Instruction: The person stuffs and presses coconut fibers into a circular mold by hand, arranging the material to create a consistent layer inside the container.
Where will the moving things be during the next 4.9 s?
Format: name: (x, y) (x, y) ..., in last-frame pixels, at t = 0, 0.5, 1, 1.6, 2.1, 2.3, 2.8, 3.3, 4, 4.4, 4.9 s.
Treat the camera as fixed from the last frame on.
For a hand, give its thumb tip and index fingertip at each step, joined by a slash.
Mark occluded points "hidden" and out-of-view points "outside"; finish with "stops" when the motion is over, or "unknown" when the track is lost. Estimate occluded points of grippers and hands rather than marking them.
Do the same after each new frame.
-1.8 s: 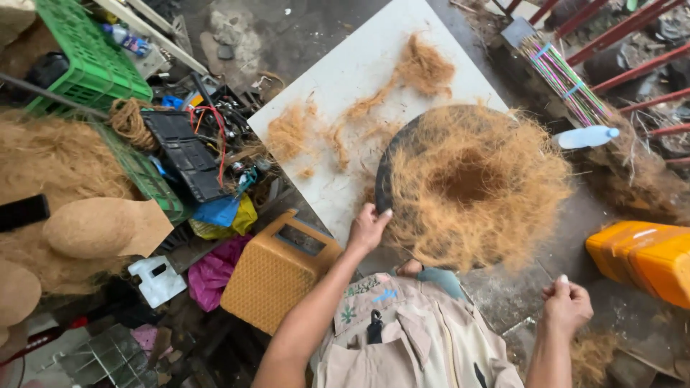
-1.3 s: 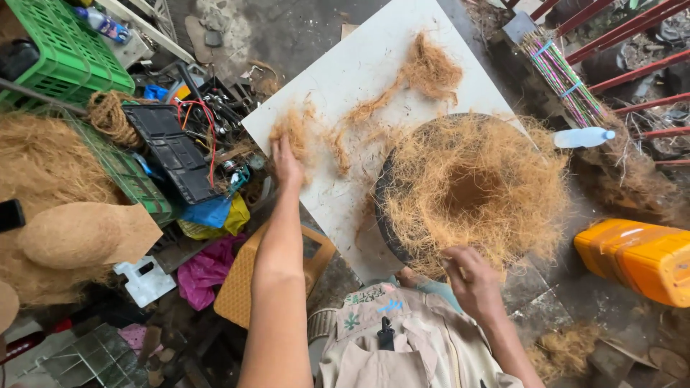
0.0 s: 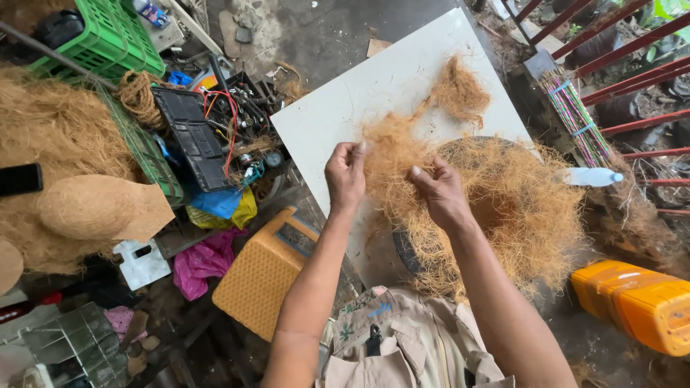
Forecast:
large clump of coconut fiber: (390, 156) (406, 157) (401, 167) (400, 182) (412, 168) (398, 161) (385, 169) (383, 168) (416, 144) (416, 137) outside
small tuft of coconut fiber: hidden hidden hidden hidden hidden hidden hidden hidden (307, 145) (332, 142) (363, 137)
left hand: (363, 145)/(364, 152) (395, 170)/(389, 174) (372, 159)/(372, 170) (349, 150)/(352, 159) (318, 135)/(318, 132) (374, 152)/(375, 152) (346, 152)/(347, 158) (352, 143)/(355, 157) (291, 134)/(292, 136) (437, 139)/(418, 99) (352, 114)/(346, 104)
right hand: (413, 170)/(415, 162) (423, 172)/(426, 164) (430, 171)/(432, 168) (420, 205)/(415, 195) (432, 194)/(434, 175) (393, 194)/(390, 174) (406, 182)/(390, 160) (401, 180)/(387, 158) (437, 131)/(430, 129) (433, 122)/(433, 102) outside

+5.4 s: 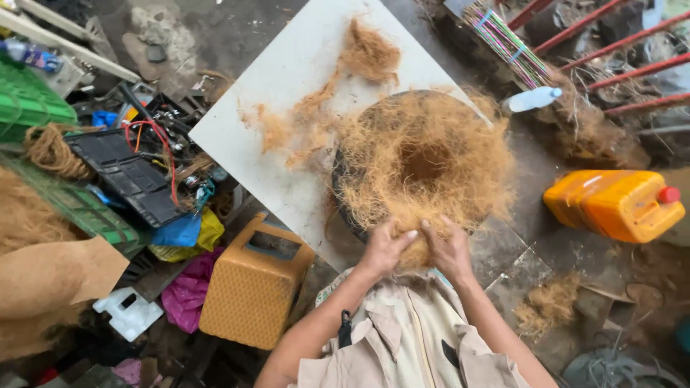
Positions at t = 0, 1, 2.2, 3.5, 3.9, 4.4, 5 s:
large clump of coconut fiber: (413, 232) (422, 238) (420, 238) (425, 237) (424, 234) (428, 232) (416, 234)
left hand: (417, 234)/(414, 224) (401, 240)/(394, 228) (399, 228)/(400, 228) (408, 232)/(403, 232) (403, 237)/(396, 233) (425, 234)/(408, 198) (382, 237)/(389, 197)
right hand: (431, 222)/(434, 222) (438, 240)/(444, 228) (436, 244)/(434, 242) (441, 238)/(440, 232) (445, 232)/(444, 225) (425, 254)/(429, 235) (446, 253)/(447, 250)

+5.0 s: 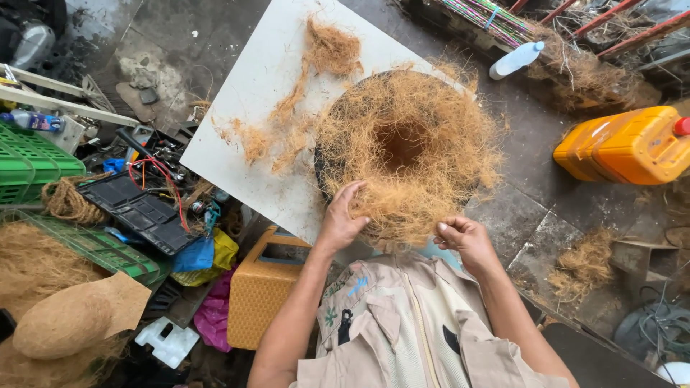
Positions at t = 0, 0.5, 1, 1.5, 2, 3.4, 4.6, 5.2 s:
left hand: (366, 221)/(365, 180) (430, 252)/(419, 219) (411, 233)/(400, 231) (408, 232)/(398, 233) (402, 232)/(398, 213) (401, 214)/(394, 210) (399, 198)/(401, 199) (386, 190)/(387, 191)
right hand: (438, 226)/(438, 224) (441, 219)/(441, 219) (485, 211)/(482, 211) (453, 212)/(453, 217) (488, 204)/(497, 183) (420, 206)/(421, 204) (407, 217)/(409, 212) (423, 205)/(421, 189)

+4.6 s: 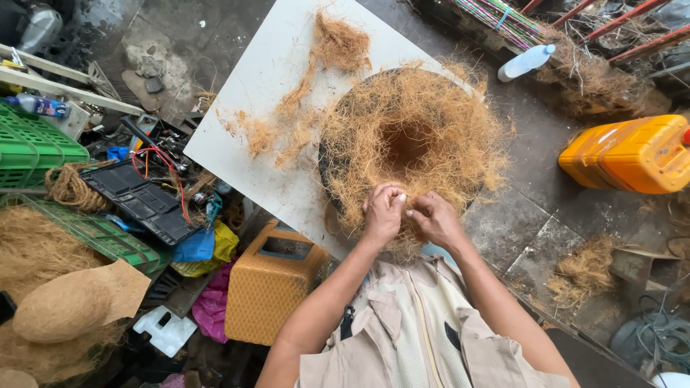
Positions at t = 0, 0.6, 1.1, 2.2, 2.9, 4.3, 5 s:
left hand: (403, 197)/(404, 198) (390, 187)/(391, 189) (404, 204)/(405, 183) (368, 220)/(355, 197) (385, 230)/(379, 209) (402, 225)/(399, 211) (437, 207)/(439, 208)
right hand: (409, 215)/(412, 211) (426, 205)/(425, 189) (406, 194)/(405, 190) (514, 213)/(519, 207) (461, 209)/(479, 200) (484, 188)/(493, 185) (495, 185)/(497, 185)

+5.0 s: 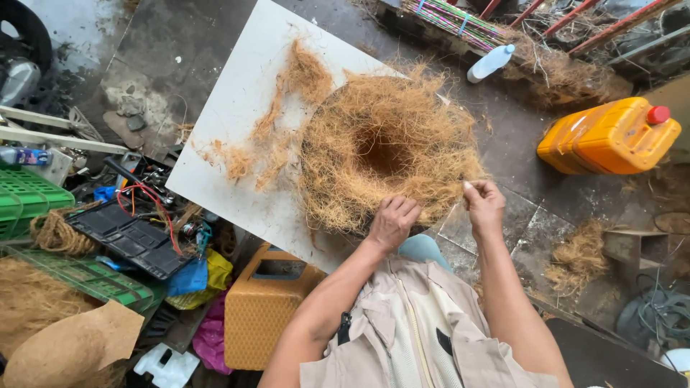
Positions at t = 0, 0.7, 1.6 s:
left hand: (414, 211)/(417, 212) (336, 218)/(328, 214) (349, 217)/(341, 215)
right hand: (465, 184)/(468, 183) (459, 193)/(458, 188) (442, 217)/(447, 209)

